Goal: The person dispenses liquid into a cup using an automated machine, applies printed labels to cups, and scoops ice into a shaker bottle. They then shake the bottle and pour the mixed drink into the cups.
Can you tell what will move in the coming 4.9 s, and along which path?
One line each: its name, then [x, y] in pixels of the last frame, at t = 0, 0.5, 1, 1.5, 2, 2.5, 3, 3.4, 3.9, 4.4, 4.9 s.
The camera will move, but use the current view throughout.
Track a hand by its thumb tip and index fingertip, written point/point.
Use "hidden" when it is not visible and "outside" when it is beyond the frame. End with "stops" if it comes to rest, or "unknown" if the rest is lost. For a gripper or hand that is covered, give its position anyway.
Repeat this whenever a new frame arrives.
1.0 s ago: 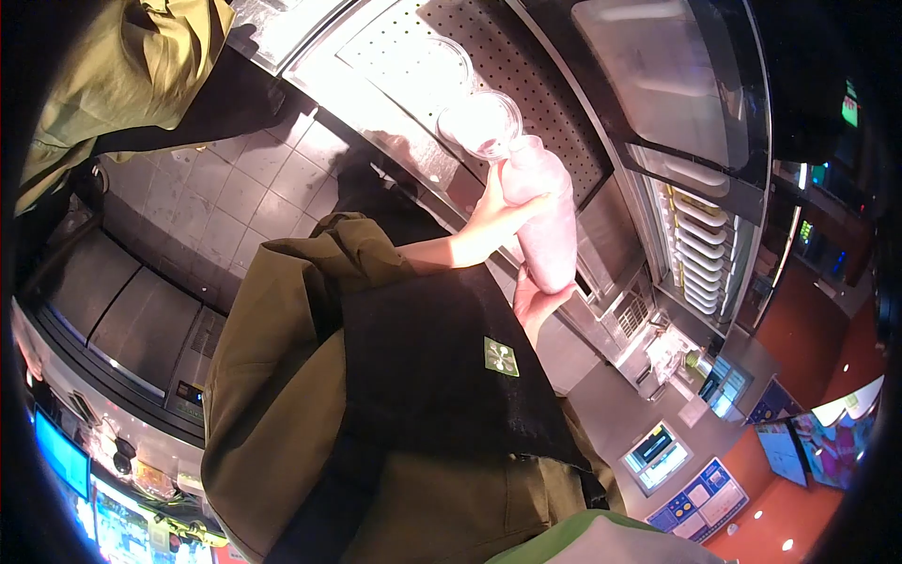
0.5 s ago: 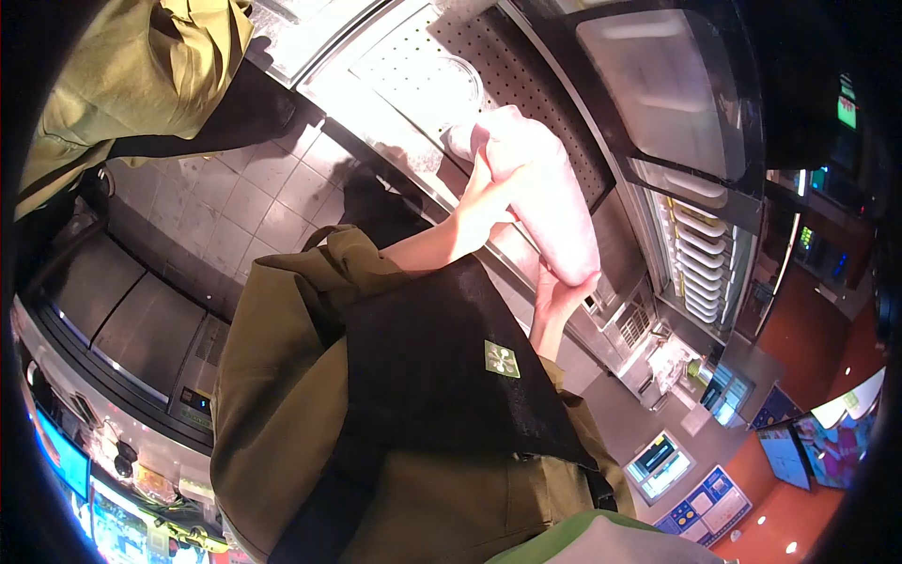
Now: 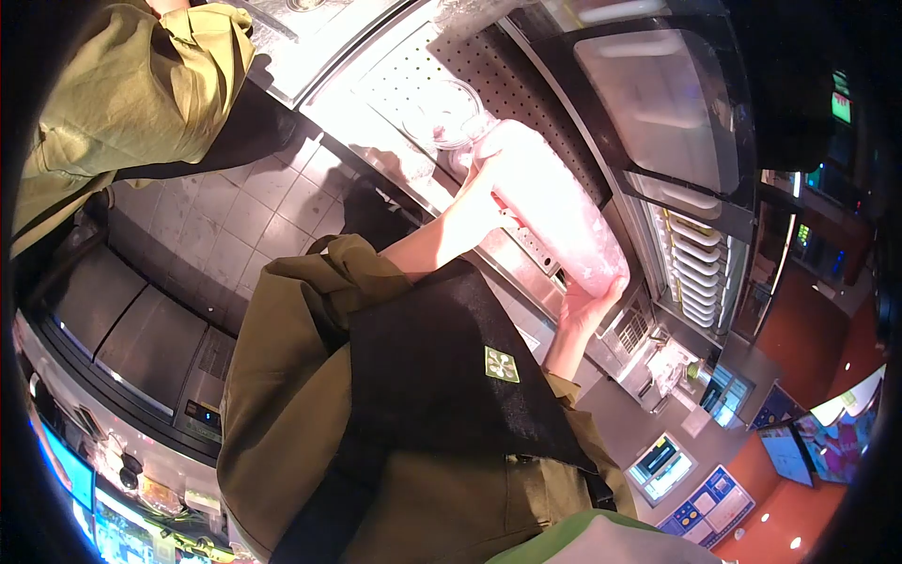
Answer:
large clear shaker bottle with pink drink: [550, 202] [562, 190] [565, 178] [564, 176] [565, 169] hidden hidden hidden hidden hidden hidden
left hand: [503, 153]/[510, 142] [489, 147]/[521, 143] [448, 126]/[512, 121] [445, 124]/[517, 128] unknown
right hand: [624, 279]/[616, 254] [645, 269]/[661, 247] [646, 252]/[676, 229] [616, 253]/[657, 228] [610, 245]/[622, 219] [484, 201]/[471, 190] [501, 219]/[498, 200] [458, 188]/[444, 171] [468, 188]/[450, 174] [488, 214]/[470, 201] [607, 238]/[587, 211]

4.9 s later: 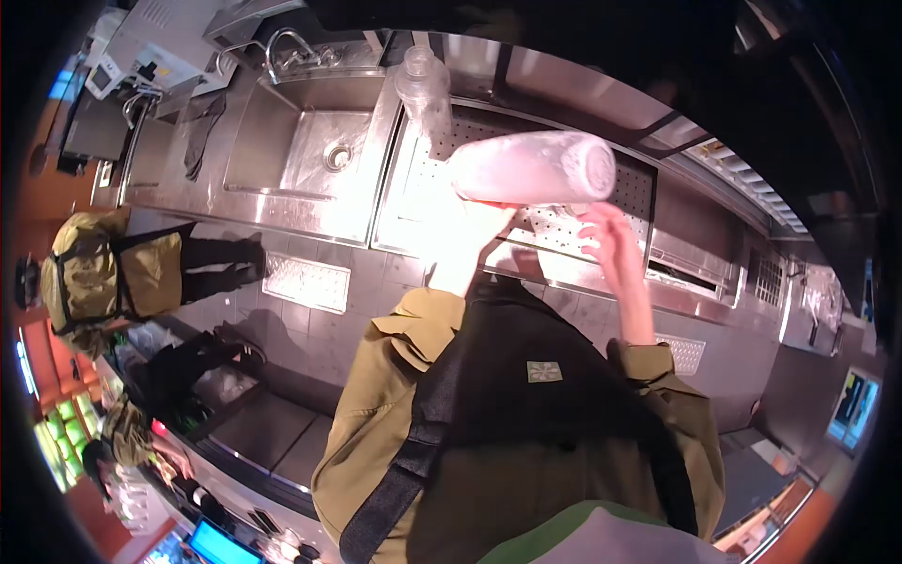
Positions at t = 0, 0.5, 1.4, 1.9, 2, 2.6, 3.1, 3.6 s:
right hand: [615, 217]/[592, 205] [589, 221]/[630, 191] [604, 212]/[679, 185] [588, 209]/[681, 181] [584, 207]/[680, 179] [589, 207]/[670, 179] [581, 203]/[646, 167] [590, 217]/[653, 187]

